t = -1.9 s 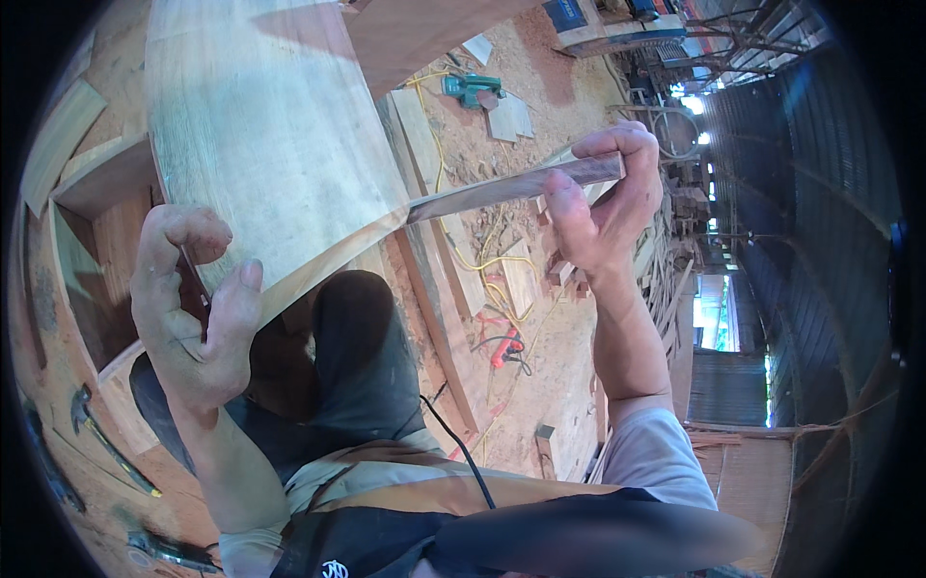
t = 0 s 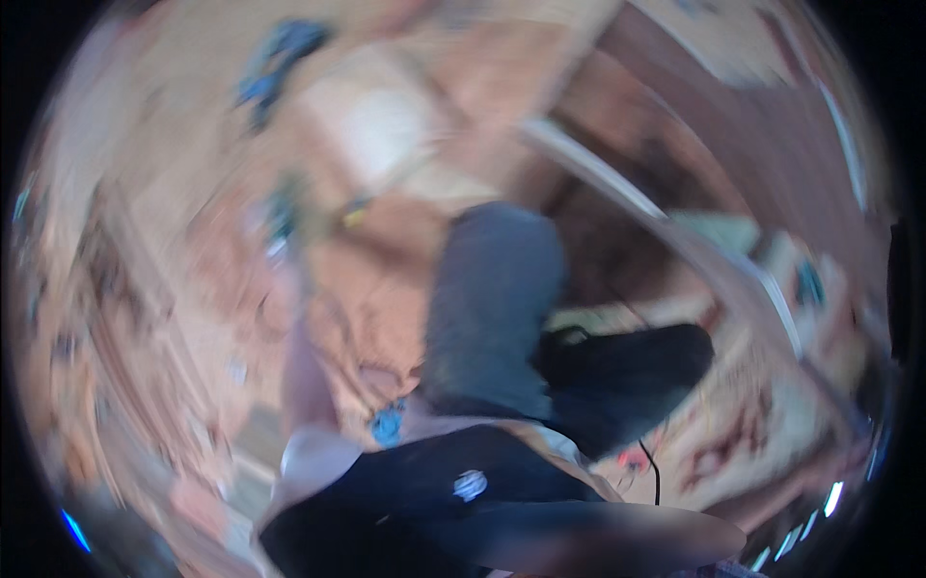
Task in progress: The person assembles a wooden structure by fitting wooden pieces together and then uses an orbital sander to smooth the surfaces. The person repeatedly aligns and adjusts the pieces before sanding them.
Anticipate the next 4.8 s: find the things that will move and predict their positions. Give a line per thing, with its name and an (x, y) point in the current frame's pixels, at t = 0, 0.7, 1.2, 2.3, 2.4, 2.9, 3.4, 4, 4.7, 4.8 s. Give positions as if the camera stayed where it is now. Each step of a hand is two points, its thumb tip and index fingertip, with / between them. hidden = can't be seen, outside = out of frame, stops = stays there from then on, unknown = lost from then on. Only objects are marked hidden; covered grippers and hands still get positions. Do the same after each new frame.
large notched wooden panel: (709, 260) (709, 260) (709, 260) (709, 260) (709, 260) (726, 331) (728, 332) (728, 328) (728, 328) (726, 321)
teal sander with orange disc: (285, 220) (224, 280) (694, 408) (724, 329) (714, 334) (704, 392) (716, 389) (710, 384) (716, 389) (713, 377)
left hand: (303, 223)/(293, 209) (199, 361)/(266, 246) unknown

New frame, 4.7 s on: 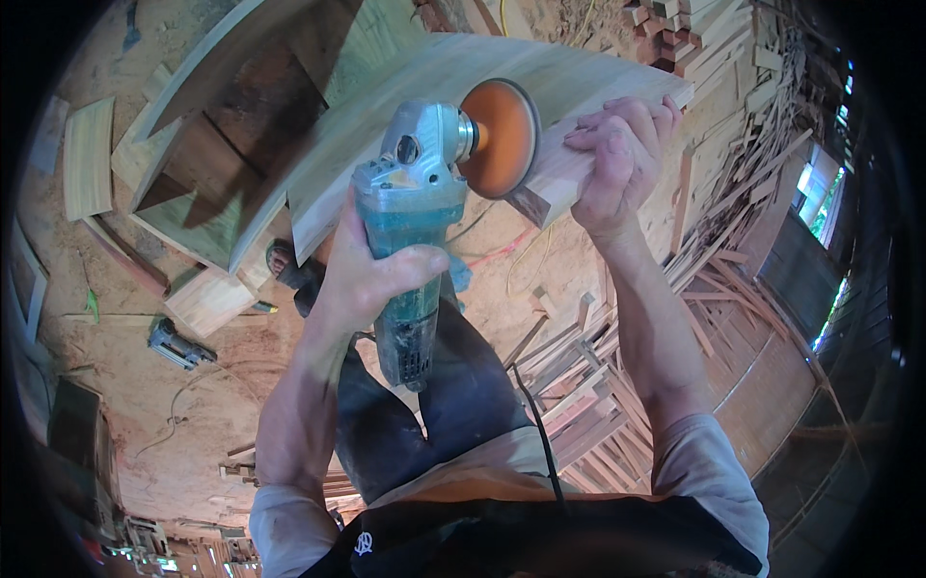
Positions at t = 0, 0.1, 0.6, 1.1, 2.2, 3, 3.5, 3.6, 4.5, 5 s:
large notched wooden panel: (456, 72) (447, 71) (453, 77) (456, 78) (450, 94) (446, 91) (446, 90) (448, 89) (455, 90) (451, 83)
teal sander with orange disc: (412, 228) (406, 220) (414, 240) (429, 251) (368, 293) (393, 257) (419, 290) (428, 304) (437, 274) (414, 236)
left hand: (445, 258)/(414, 176) (437, 240)/(410, 170) (446, 282)/(414, 187) (456, 304)/(424, 198) (391, 310)/(361, 243) (419, 271)/(400, 206) (450, 326)/(425, 236) (457, 342)/(428, 246) (472, 310)/(437, 213) (444, 251)/(418, 182)
right hand: (603, 136)/(579, 144) (603, 140)/(579, 146) (603, 136)/(626, 95) (606, 141)/(639, 89) (606, 153)/(622, 99) (608, 157)/(614, 102) (602, 159)/(607, 101) (602, 158)/(607, 100) (603, 162)/(614, 100) (606, 168)/(614, 107)

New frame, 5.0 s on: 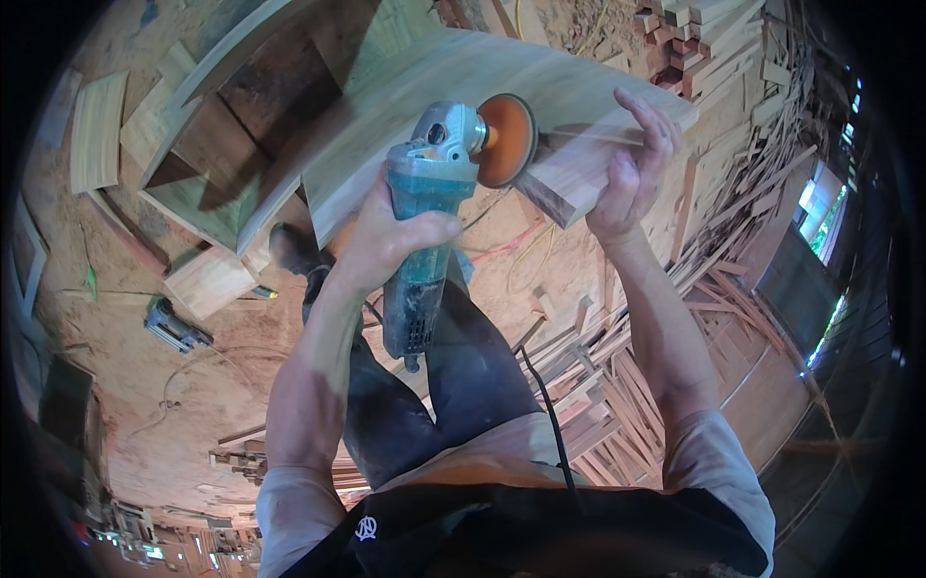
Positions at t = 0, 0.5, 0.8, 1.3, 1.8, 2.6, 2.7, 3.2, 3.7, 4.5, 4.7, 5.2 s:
large notched wooden panel: (466, 75) (456, 84) (462, 81) (459, 82) (460, 83) (470, 79) (467, 80) (465, 82) (467, 82) (490, 91) stops
teal sander with orange disc: (428, 214) (446, 269) (448, 234) (455, 257) (446, 232) (411, 219) (410, 221) (428, 257) (420, 242) (457, 254) stops
left hand: (458, 227)/(434, 163) (470, 302)/(446, 208) (474, 261)/(445, 179) (481, 301)/(450, 198) (473, 260)/(447, 180) (435, 226)/(419, 176) (432, 230)/(415, 180) (457, 283)/(439, 204) (452, 258)/(423, 195) (484, 284)/(456, 197) (484, 295)/(450, 206) (482, 295)/(459, 207)
right hand: (617, 158)/(627, 100) (613, 149)/(622, 89) (619, 157)/(626, 97) (616, 149)/(632, 86) (619, 161)/(638, 101) (621, 175)/(642, 115) (621, 174)/(641, 114) (620, 168)/(637, 108) (619, 161)/(636, 100) (622, 169)/(648, 110) (621, 160)/(653, 100) (624, 158)/(654, 97)

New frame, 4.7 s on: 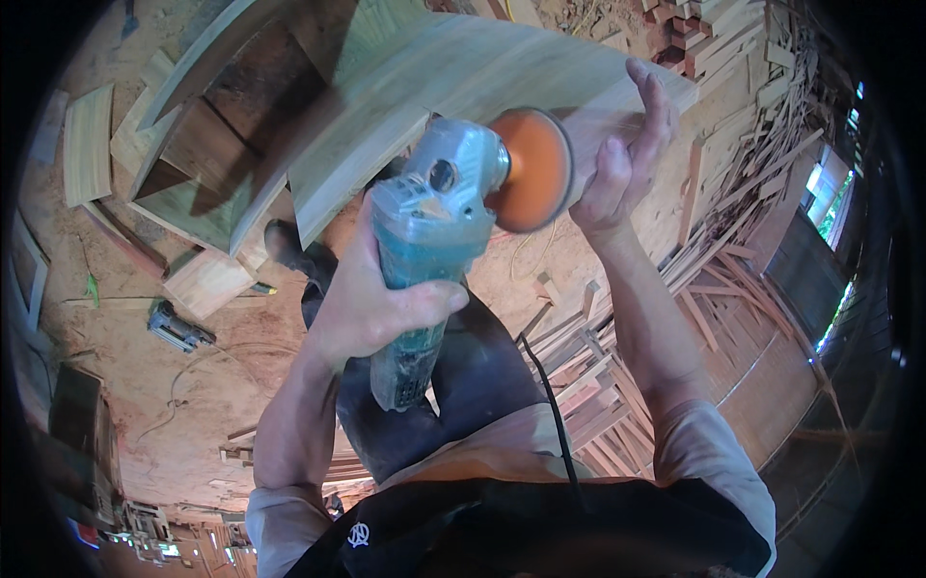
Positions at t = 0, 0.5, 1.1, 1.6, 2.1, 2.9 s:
large notched wooden panel: (456, 69) (453, 71) (443, 67) (447, 65) (448, 82) (425, 90)
teal sander with orange disc: (428, 253) (429, 256) (400, 225) (422, 231) (386, 285) (429, 277)
left hand: (456, 296)/(422, 198) (453, 296)/(431, 199) (436, 248)/(410, 179) (453, 262)/(419, 179) (408, 311)/(386, 241) (455, 305)/(422, 220)
right hand: (611, 140)/(644, 70) (613, 137)/(644, 66) (613, 142)/(645, 68) (611, 145)/(641, 75) (606, 162)/(585, 126) (602, 156)/(571, 125)

